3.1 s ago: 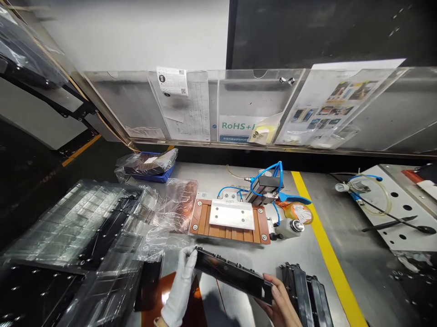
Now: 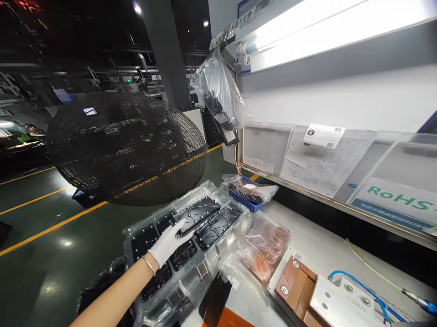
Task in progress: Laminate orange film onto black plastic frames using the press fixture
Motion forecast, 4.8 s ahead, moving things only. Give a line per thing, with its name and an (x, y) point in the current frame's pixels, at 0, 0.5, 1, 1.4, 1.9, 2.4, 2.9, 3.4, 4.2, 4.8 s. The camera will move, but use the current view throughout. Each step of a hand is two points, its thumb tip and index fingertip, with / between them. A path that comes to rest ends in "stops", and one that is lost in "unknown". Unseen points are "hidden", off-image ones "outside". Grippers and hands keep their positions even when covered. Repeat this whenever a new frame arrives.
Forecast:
black plastic frame: (198, 221) (204, 209) stops
left hand: (186, 222)/(188, 216) (198, 223)/(190, 241) outside/(234, 312) outside outside outside outside outside outside outside

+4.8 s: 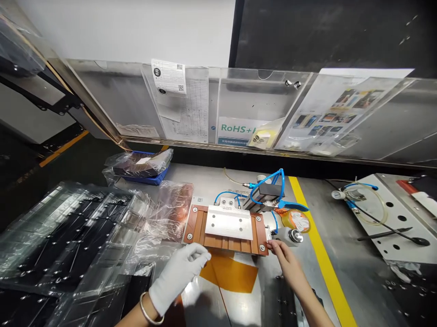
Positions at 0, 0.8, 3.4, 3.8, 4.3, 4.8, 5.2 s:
orange film sheet: (230, 271) (229, 217) (232, 232) (232, 232) hidden hidden hidden
black plastic frame: hidden hidden (230, 261) (230, 237) (229, 225) stops
left hand: (207, 256)/(207, 260) (212, 217)/(203, 225) (230, 269)/(226, 255) (225, 254)/(226, 247) (226, 245)/(230, 238) (233, 242)/(228, 217) (199, 228)/(194, 214)
right hand: (273, 245)/(268, 246) (252, 224)/(258, 237) unknown

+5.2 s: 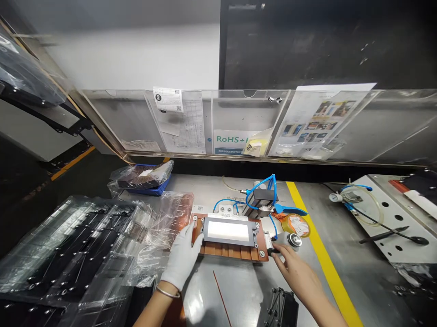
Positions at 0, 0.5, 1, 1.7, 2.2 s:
black plastic frame: (228, 232) (229, 237) (226, 308) (219, 302) (226, 313)
left hand: (199, 234)/(194, 221) (207, 236)/(204, 232) (182, 287)/(185, 275) outside (179, 302)/(182, 308)
right hand: (274, 255)/(271, 250) (253, 244)/(252, 239) (267, 314)/(255, 297) (241, 322)/(239, 300) outside/(245, 308)

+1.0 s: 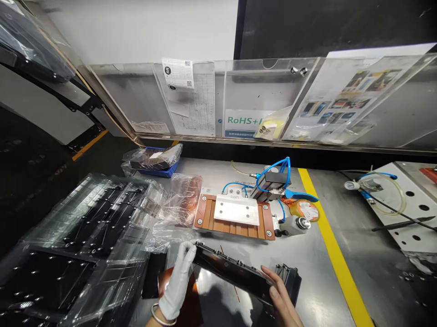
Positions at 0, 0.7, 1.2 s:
left hand: (193, 256)/(195, 246) (238, 299)/(240, 296) (191, 267)/(194, 272)
right hand: (272, 282)/(260, 268) (248, 285)/(245, 269) (256, 291)/(251, 276)

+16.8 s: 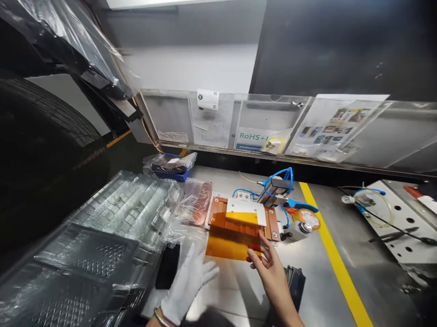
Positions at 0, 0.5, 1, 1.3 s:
orange film sheet: (234, 237) (228, 248) (224, 275) (226, 269)
left hand: (198, 249)/(208, 241) (220, 268)/(227, 270) (230, 269)/(229, 277) (231, 272)/(230, 280)
right hand: (250, 250)/(257, 235) (224, 268)/(219, 256) (231, 257)/(229, 259) (241, 253)/(237, 257)

